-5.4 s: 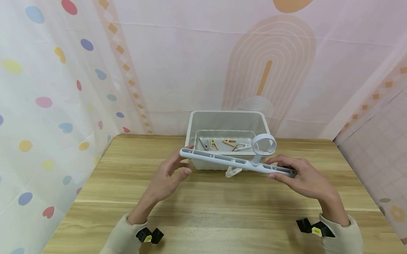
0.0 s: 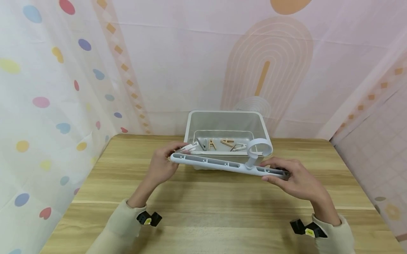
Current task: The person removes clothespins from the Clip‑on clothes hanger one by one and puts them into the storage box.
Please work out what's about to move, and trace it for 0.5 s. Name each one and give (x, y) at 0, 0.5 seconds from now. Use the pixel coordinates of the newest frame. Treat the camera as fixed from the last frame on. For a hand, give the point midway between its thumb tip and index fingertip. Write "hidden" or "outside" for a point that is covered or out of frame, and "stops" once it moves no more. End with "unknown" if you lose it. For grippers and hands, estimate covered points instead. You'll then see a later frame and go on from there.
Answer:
white clothespin: (188, 148) (188, 137)
left hand: (180, 149) (181, 139)

